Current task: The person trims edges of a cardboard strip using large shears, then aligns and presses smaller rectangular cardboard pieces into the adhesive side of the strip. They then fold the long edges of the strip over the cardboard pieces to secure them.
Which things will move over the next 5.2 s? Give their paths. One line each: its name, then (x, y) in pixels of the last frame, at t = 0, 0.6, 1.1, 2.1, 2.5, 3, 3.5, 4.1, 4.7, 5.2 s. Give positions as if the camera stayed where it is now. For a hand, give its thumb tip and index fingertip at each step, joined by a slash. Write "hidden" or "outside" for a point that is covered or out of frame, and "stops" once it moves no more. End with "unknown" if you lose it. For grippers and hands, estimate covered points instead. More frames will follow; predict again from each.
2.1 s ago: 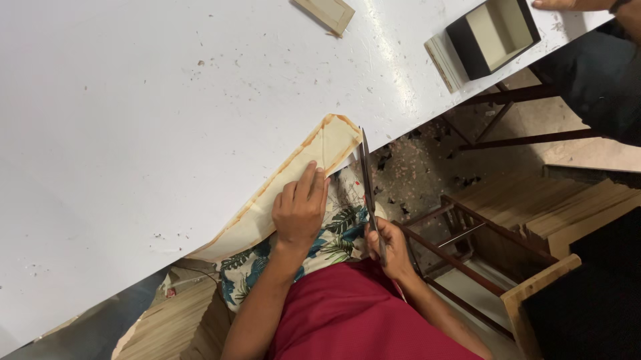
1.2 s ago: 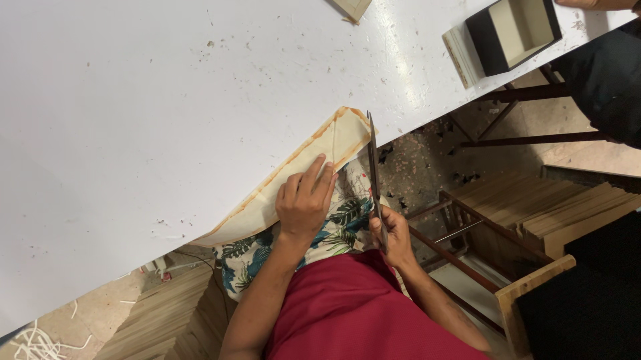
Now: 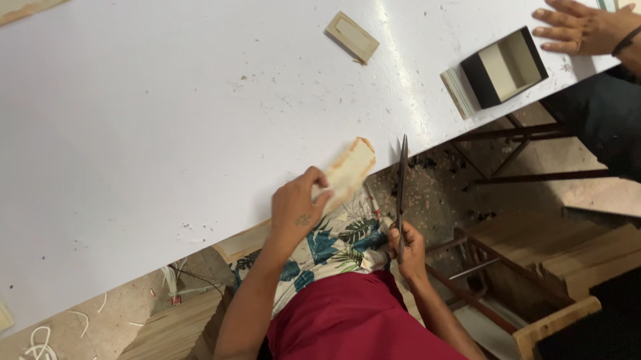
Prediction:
long cream strip with glued edges: (292, 215) (201, 157) (208, 169) (204, 184) (204, 184) (207, 185) (241, 217) (301, 193) (301, 188) (299, 188)
large dark metal shears: (401, 205) (396, 203) (390, 215) (365, 229) (363, 225) (360, 227) (402, 207) (381, 209) stops
left hand: (333, 192)/(325, 185) (191, 192)/(140, 192) (325, 196)/(299, 154) (304, 209)/(308, 205) (304, 209)/(310, 205) (304, 209)/(309, 206) (300, 206)/(312, 195) (339, 183)/(350, 167) stops
right hand: (394, 228)/(389, 234) (389, 226)/(389, 230) (397, 243)/(396, 251) (382, 258)/(381, 262) (375, 252)/(378, 260) (368, 253)/(370, 262) (403, 232)/(401, 245) (380, 238)/(378, 247) (378, 232)/(376, 240) (377, 230)/(376, 240)

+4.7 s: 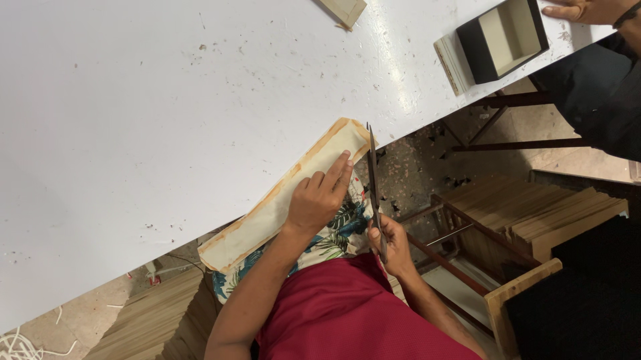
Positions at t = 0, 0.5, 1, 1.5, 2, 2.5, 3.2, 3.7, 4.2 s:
long cream strip with glued edges: (286, 196) (284, 196) (285, 197) (284, 200) (251, 182) stops
large dark metal shears: (376, 200) (376, 200) (373, 200) (390, 191) (406, 182) (388, 185) (456, 35) (436, 45) (436, 45)
small rectangular cardboard piece: (342, 7) (342, 7) (342, 7) (342, 7) (342, 7) (342, 7) (342, 7) outside (359, 22)
left hand: (333, 176)/(345, 160) (335, 177)/(345, 161) (335, 176)/(346, 161) (296, 198)/(304, 184) (279, 157)/(301, 147) (328, 185)/(330, 181) (281, 182)/(261, 155) (281, 203)/(253, 176) (313, 162)/(297, 130)
right hand: (373, 228)/(370, 234) (372, 227)/(370, 235) (367, 227)/(366, 234) (380, 214)/(384, 218) (428, 205)/(434, 204) (418, 196)/(417, 189) (465, 79)/(475, 20) (354, 24)/outside (371, 42)/(367, 15)

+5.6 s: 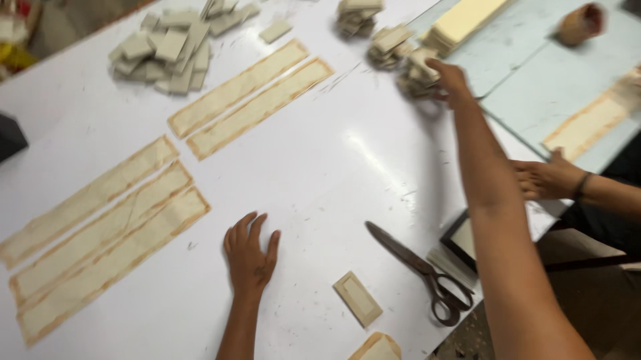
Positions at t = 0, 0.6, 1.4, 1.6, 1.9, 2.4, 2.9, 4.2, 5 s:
small rectangular cardboard piece: (358, 298) (358, 298) (358, 298) (358, 298) (358, 298) (358, 298) hidden outside outside
stack of small cardboard pieces: (421, 75) (313, 249) (312, 319) stops
stack of small cardboard pieces: (390, 47) (385, 65) (380, 90) (358, 166) (333, 270) (352, 286) stops
stack of small cardboard pieces: (358, 15) hidden hidden hidden hidden hidden (360, 39) (293, 294) (293, 294)
left hand: (277, 232)/(263, 217) (270, 260)/(256, 232) (271, 255)/(263, 238) (267, 259)/(261, 243) (266, 261)/(259, 244) (275, 255)/(266, 238) (277, 254)/(267, 239) outside outside
right hand: (427, 61)/(435, 64) (329, 262)/(301, 227) (382, 88)/(388, 68) (364, 176)/(346, 149) (330, 273)/(301, 238) (364, 63)/(396, 36) (358, 57)/(382, 34) outside outside

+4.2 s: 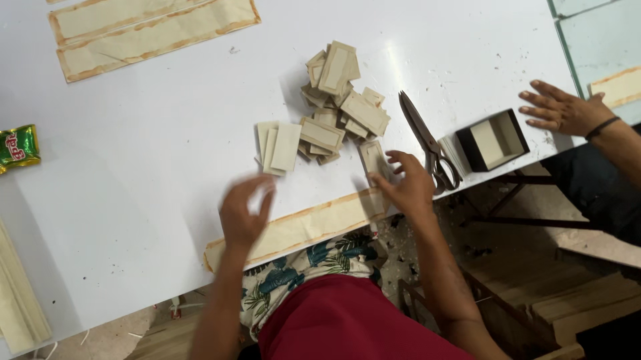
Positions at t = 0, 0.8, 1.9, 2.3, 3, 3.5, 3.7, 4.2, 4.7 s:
small rectangular cardboard piece: (375, 162) (308, 293) (253, 292) (243, 260) (242, 257) (236, 262) stops
small rectangular cardboard piece: (285, 147) (285, 147) (285, 147) (285, 147) (285, 147) (285, 147) (285, 147) (285, 147) (309, 154)
left hand: (270, 191)/(268, 182) (288, 311)/(283, 300) (226, 308)/(232, 303) (207, 286)/(206, 283) (208, 282)/(208, 275) (205, 285)/(206, 277) (212, 284)/(204, 277) (213, 289)/(203, 279) (213, 309)/(204, 300)
right hand: (371, 178)/(388, 154) (313, 312)/(300, 287) (258, 306)/(248, 285) (253, 273)/(237, 254) (251, 269)/(237, 249) (254, 269)/(242, 241) (258, 268)/(244, 246) (276, 223)/(258, 200) (292, 191)/(293, 166)

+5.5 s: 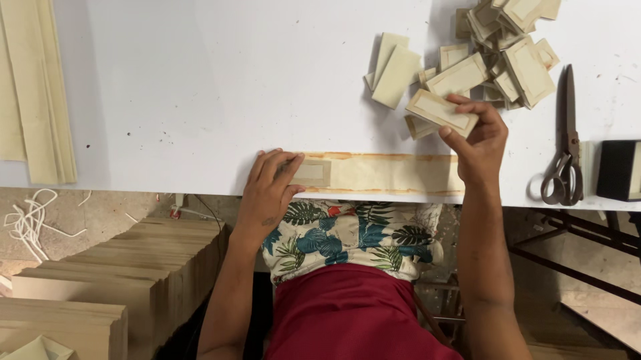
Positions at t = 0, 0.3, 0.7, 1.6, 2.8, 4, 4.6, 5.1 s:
small rectangular cardboard piece: (442, 113) (439, 105) (421, 159) (360, 170) (354, 172) stops
small rectangular cardboard piece: hidden hidden (440, 100) (440, 100) (440, 100) (405, 176) stops
left hand: (304, 188)/(300, 154) (303, 187)/(303, 155) (316, 199)/(303, 162) (322, 184)/(318, 172) (323, 183)/(318, 173) (388, 286)/(391, 292) (363, 203)/(360, 188) (360, 200)/(359, 187)
right hand: (442, 129)/(459, 113) (440, 120)/(455, 103) (422, 176)/(430, 148) (368, 190)/(367, 158) (389, 174)/(393, 142) (407, 191)/(414, 164) (410, 195)/(413, 166) (406, 196)/(409, 168)

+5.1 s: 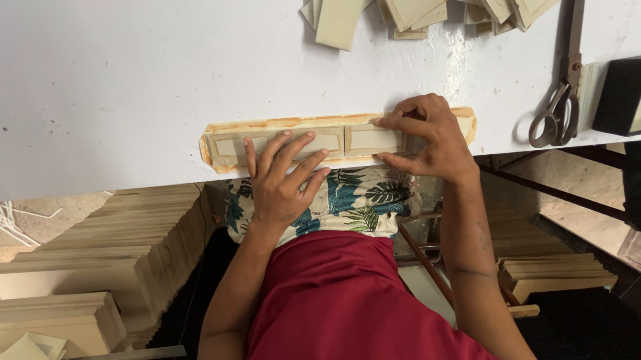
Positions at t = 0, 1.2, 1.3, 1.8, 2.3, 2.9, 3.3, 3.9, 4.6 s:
small rectangular cardboard piece: (377, 139) (391, 136) stops
small rectangular cardboard piece: hidden (460, 76) (446, 114) (435, 142) (437, 141) (436, 135) (434, 135) (429, 137) (459, 107)
left hand: (328, 169)/(325, 155) (343, 171)/(337, 159) (361, 166)/(358, 151) (379, 157)/(375, 129) (377, 156)/(373, 127) (378, 153)/(374, 125) (373, 153)/(370, 121) (372, 155)/(366, 125) (303, 107)/(266, 75)
right hand: (379, 160)/(381, 127) (444, 101)/(470, 57) (435, 136)/(451, 102) (429, 164)/(436, 132) (428, 161)/(437, 127) (457, 161)/(485, 105) (442, 156)/(455, 118) (441, 154)/(447, 122) (466, 129)/(476, 90)

